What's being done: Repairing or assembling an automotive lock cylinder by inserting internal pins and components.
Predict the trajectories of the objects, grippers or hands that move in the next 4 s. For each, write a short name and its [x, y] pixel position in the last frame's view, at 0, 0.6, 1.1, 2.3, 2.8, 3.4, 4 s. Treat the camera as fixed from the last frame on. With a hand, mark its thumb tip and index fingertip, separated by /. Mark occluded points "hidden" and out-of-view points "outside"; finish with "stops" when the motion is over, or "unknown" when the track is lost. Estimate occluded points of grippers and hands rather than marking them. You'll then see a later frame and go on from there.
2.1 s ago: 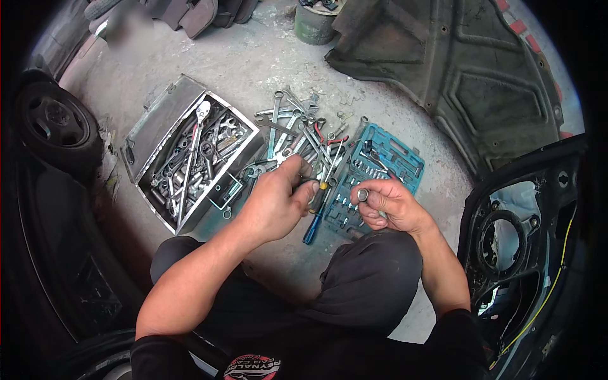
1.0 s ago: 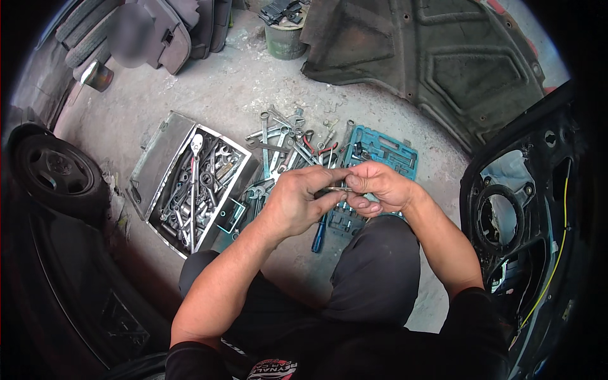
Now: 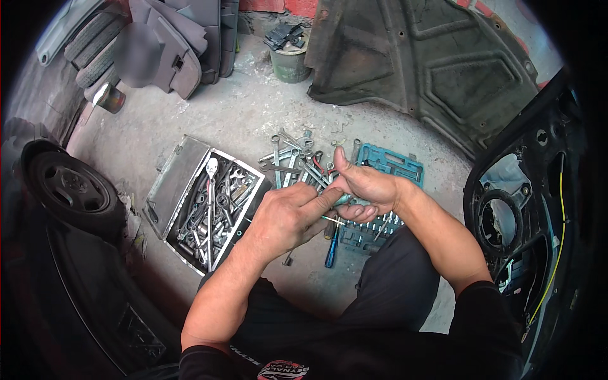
silver lock cylinder: [342, 198] [325, 209] [316, 194] [316, 178] [312, 175] [308, 179] [303, 184]
black-headed key with thin metal shaft: [329, 218] [332, 204] [336, 178] [325, 187] [307, 199] [301, 191] [295, 187]
left hand: [323, 216]/[339, 189] [317, 222]/[325, 197] [315, 207]/[312, 185] [309, 192]/[306, 180] [304, 190]/[305, 172] [304, 193]/[298, 182] [306, 193]/[294, 182]
right hand: [339, 146]/[325, 214] [331, 155]/[319, 224] [320, 162]/[316, 215] [329, 170]/[316, 160] [326, 166]/[314, 156] [317, 173]/[312, 165] [319, 175]/[311, 168]

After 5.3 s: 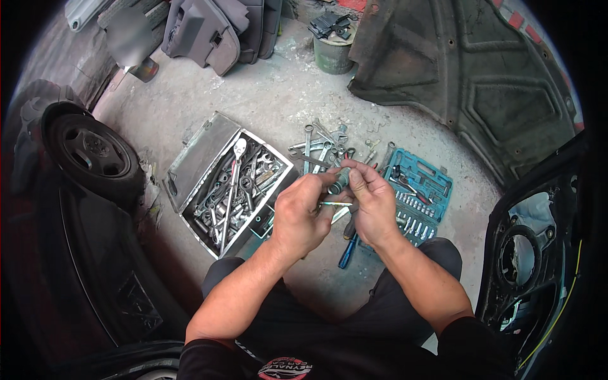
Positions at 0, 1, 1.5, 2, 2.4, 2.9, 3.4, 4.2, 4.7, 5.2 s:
silver lock cylinder: [339, 181] [369, 168] [466, 129] [461, 127] [459, 124] [422, 141] [390, 148] [388, 154] stops
black-headed key with thin metal shaft: [330, 203] [354, 223] [398, 230] [393, 235] stops
coil spring with long wire end: hidden hidden hidden hidden [314, 219] [323, 204] [366, 159] [369, 162] stops
left hand: [334, 195]/[329, 183] [355, 208]/[343, 212] [388, 224]/[386, 216] [352, 196]/[345, 195] [317, 225]/[311, 228] [325, 214]/[328, 201] [340, 197]/[358, 157] [341, 201]/[359, 159] stops
right hand: [351, 173]/[341, 164] [369, 187]/[360, 140] [475, 136]/[465, 113] [466, 141]/[462, 112] [469, 135]/[461, 105] [414, 166]/[415, 110] [383, 170]/[387, 121] [381, 173]/[381, 130] [380, 176]/[381, 127] [378, 179]/[380, 128]

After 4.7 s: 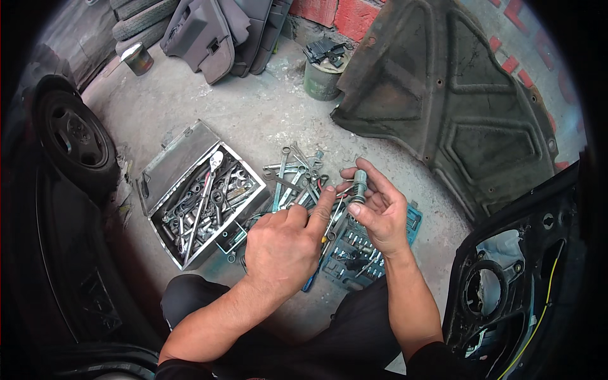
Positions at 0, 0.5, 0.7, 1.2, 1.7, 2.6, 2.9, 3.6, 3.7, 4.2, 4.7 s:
silver lock cylinder: [359, 186] [359, 188] [357, 189] [348, 196] [346, 204] [342, 215] [345, 199] [348, 193] [347, 194] [344, 195] [354, 206]
coil spring with long wire end: [340, 194] [341, 195] [339, 198] [228, 256] [233, 254] [243, 255] [308, 177] [335, 202] [334, 202] [331, 208] [341, 219]
left hand: [309, 228]/[327, 187] [313, 228]/[328, 188] [310, 227]/[326, 189] [294, 236]/[315, 201] [308, 241]/[322, 210] [314, 235]/[319, 215] [283, 216]/[297, 182] [314, 239]/[329, 203] [312, 239]/[327, 202] [314, 239]/[332, 206] [318, 247]/[338, 218]
right hand: [351, 207]/[357, 160] [348, 210]/[356, 161] [346, 209]/[354, 164] [337, 207]/[350, 175] [332, 217]/[347, 185] [329, 220]/[341, 199] [333, 211]/[343, 175] [356, 214]/[348, 166] [354, 214]/[347, 166] [348, 212]/[341, 169] [374, 195]/[344, 187]

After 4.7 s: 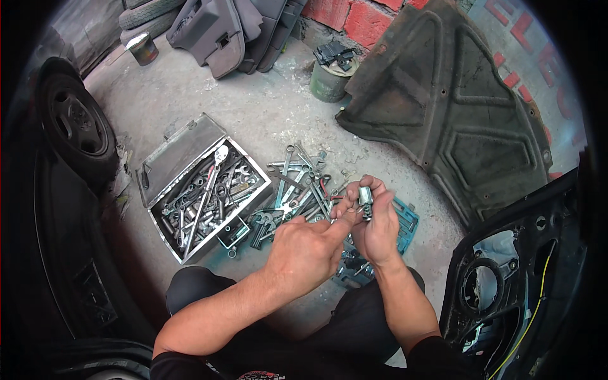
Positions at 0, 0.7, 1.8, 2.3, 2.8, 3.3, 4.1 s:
silver lock cylinder: [366, 201] [367, 203] [360, 206] [359, 202] [340, 195] [332, 208] [333, 201]
coil spring with long wire end: [353, 213] [358, 210] [352, 216] [338, 205] [324, 194] [232, 235] hidden
left hand: [330, 239]/[352, 211] [338, 245]/[354, 211] [333, 244]/[348, 212] [318, 228]/[331, 205] [302, 220]/[321, 197] [301, 229]/[320, 206] [291, 212]/[314, 187]
right hand: [386, 191]/[356, 183] [399, 184]/[361, 183] [387, 183]/[355, 188] [379, 177]/[353, 186] [329, 206]/[342, 178] [326, 222]/[330, 195] [325, 217]/[335, 186]

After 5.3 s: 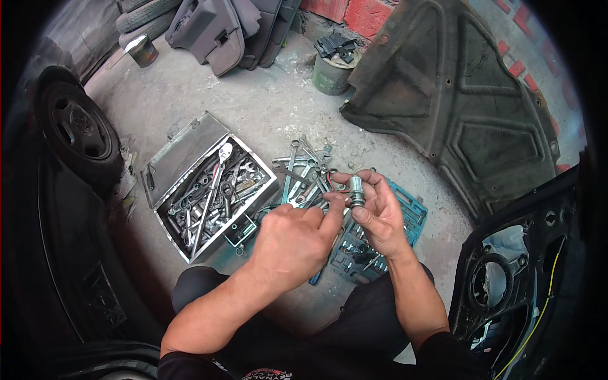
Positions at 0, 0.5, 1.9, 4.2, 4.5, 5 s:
coil spring with long wire end: [343, 204] [242, 252] [349, 205] [326, 185] [341, 203] [346, 209]
left hand: [321, 231]/[336, 195] [311, 226]/[339, 199] [324, 232]/[338, 208] [302, 211]/[315, 187] [322, 226]/[331, 209] [324, 236]/[334, 213]
right hand: [354, 208]/[356, 171] [342, 209]/[355, 178] [368, 211]/[359, 164] [345, 204]/[355, 166] [352, 209]/[356, 166] [363, 209]/[358, 165]

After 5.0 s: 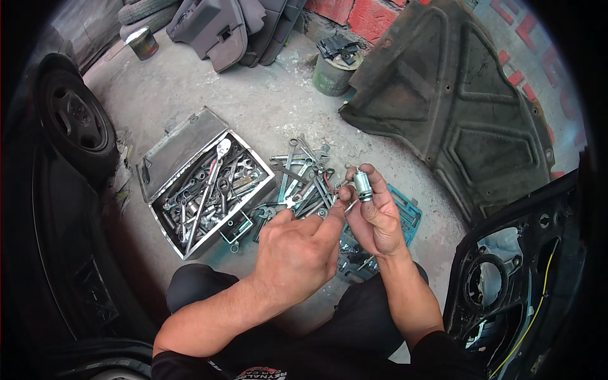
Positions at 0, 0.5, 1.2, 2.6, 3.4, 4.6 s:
silver lock cylinder: [363, 186] [356, 188] [366, 180] [344, 182] [342, 158] [446, 189]
coil spring with long wire end: [350, 206] [344, 202] [323, 183] hidden hidden hidden
left hand: [327, 232]/[339, 210] [326, 230]/[336, 205] [310, 209]/[315, 193] [340, 195]/[331, 179] [340, 172]/[325, 172] [359, 246]/[353, 240]
right hand: [366, 207]/[361, 164] [355, 206]/[354, 167] [371, 201]/[370, 159] [356, 188]/[353, 167] [349, 156]/[341, 145] [457, 186]/[443, 182]

